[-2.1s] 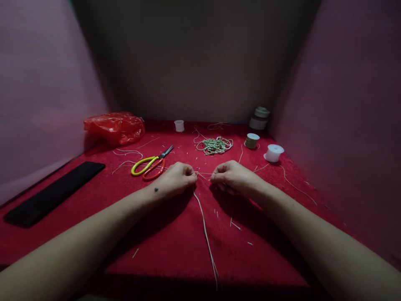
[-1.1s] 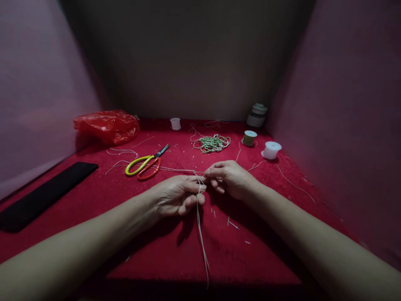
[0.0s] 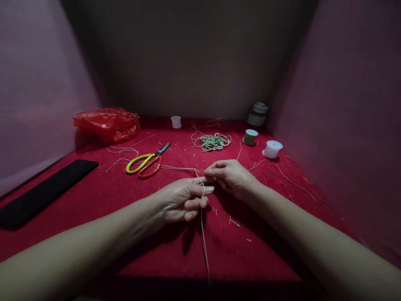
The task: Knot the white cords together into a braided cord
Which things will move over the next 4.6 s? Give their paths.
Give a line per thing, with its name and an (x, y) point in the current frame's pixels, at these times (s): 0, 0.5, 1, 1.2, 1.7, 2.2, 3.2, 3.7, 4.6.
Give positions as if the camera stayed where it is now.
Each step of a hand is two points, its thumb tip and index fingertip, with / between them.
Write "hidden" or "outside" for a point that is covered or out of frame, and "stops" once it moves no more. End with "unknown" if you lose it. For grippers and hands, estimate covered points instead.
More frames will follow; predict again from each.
left hand: (212, 189)/(215, 184) (201, 194)/(194, 203) (151, 149)/(149, 159) (173, 157)/(173, 162) (191, 171)/(188, 174) (188, 173)/(185, 172) (196, 172)/(192, 171) (200, 205)/(193, 204) (195, 208)/(193, 211)
right hand: (206, 172)/(211, 176) (206, 175)/(212, 179) (208, 175)/(210, 181) (207, 173)/(209, 176) (213, 175)/(203, 169) (211, 176)/(207, 176) (204, 175)/(205, 177) (211, 168)/(213, 171) (275, 123)/(280, 123)

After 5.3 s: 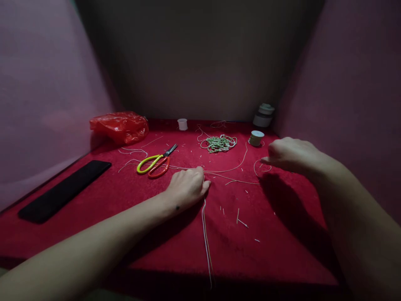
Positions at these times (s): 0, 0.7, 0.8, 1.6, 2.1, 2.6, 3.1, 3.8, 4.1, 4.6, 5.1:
left hand: (209, 182)/(200, 181) (202, 177)/(200, 181) (202, 177)/(200, 181) (202, 177)/(200, 180) (202, 178)/(200, 180) (202, 177)/(200, 181) (201, 177)/(201, 181) (202, 178)/(201, 182) (207, 188)/(200, 194) (224, 189)/(226, 191) (163, 159)/(166, 167)
right hand: (261, 163)/(272, 165) (212, 172)/(211, 171) (211, 172)/(211, 172) (219, 164)/(215, 165) (211, 171)/(210, 173) (211, 171)/(208, 173) (208, 170)/(208, 172) (212, 172)/(210, 174) (218, 173)/(218, 178) (214, 172)/(213, 175) (217, 170)/(221, 172)

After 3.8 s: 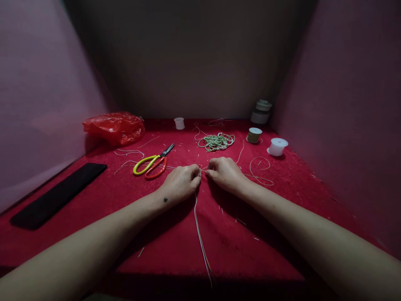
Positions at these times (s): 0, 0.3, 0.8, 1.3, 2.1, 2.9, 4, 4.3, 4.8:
left hand: (199, 177)/(198, 182) (204, 188)/(197, 194) (221, 189)/(224, 191) (157, 160)/(161, 167) (196, 176)/(195, 177) (209, 188)/(195, 190) (207, 190)/(194, 192) (200, 177)/(195, 181) (197, 176)/(195, 179)
right hand: (209, 171)/(208, 173) (215, 172)/(216, 177) (211, 171)/(210, 174) (214, 169)/(218, 171) (210, 178)/(202, 178) (213, 170)/(209, 172) (282, 137)/(289, 148) (232, 172)/(243, 176) (206, 171)/(206, 173)

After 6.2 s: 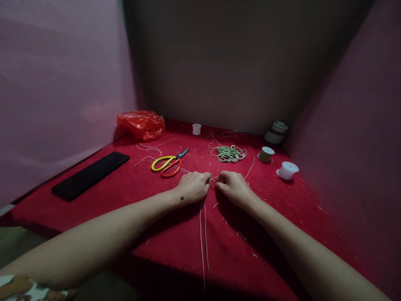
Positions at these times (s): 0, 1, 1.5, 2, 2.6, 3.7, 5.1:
left hand: (207, 183)/(206, 185) (207, 184)/(206, 189) (208, 189)/(212, 191) (221, 200)/(222, 200) (176, 168)/(179, 170) (213, 177)/(208, 184) (208, 204)/(206, 204)
right hand: (219, 184)/(217, 185) (214, 186)/(216, 188) (213, 184)/(216, 187) (213, 185)/(216, 187) (215, 184)/(220, 187) (219, 184)/(216, 184) (233, 171)/(237, 173)

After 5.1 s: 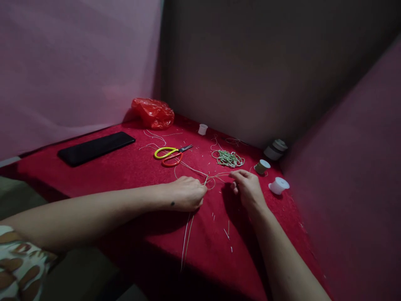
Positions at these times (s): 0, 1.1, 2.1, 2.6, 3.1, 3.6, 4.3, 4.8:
left hand: (201, 199)/(198, 199) (206, 182)/(201, 182) (204, 180)/(204, 180) (204, 179)/(204, 181) (203, 180)/(204, 182) (205, 181)/(201, 186) (208, 182)/(202, 186) (219, 195)/(227, 190)
right hand: (231, 173)/(233, 176) (252, 189)/(256, 197) (213, 179)/(211, 181) (210, 179)/(209, 182) (211, 179)/(210, 182) (227, 183)/(232, 186) (221, 183)/(223, 187) (221, 178)/(217, 180)

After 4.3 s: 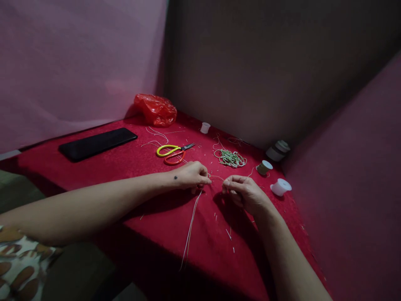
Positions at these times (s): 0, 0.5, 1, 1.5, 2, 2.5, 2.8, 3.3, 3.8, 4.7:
left hand: (211, 181)/(205, 185) (223, 195)/(231, 190) (183, 142)/(184, 151) (196, 177)/(192, 178) (206, 177)/(202, 180) (209, 179)/(206, 180) (210, 178)/(208, 178) (204, 198)/(202, 199) (202, 198)/(201, 199) (206, 182)/(202, 183)
right hand: (225, 183)/(226, 187) (224, 178)/(221, 180) (231, 178)/(235, 179) (233, 180)/(233, 175) (224, 188)/(215, 187) (215, 186)/(212, 185) (215, 183)/(213, 186) (258, 169)/(258, 170) (311, 171)/(315, 180) (277, 197)/(284, 202)

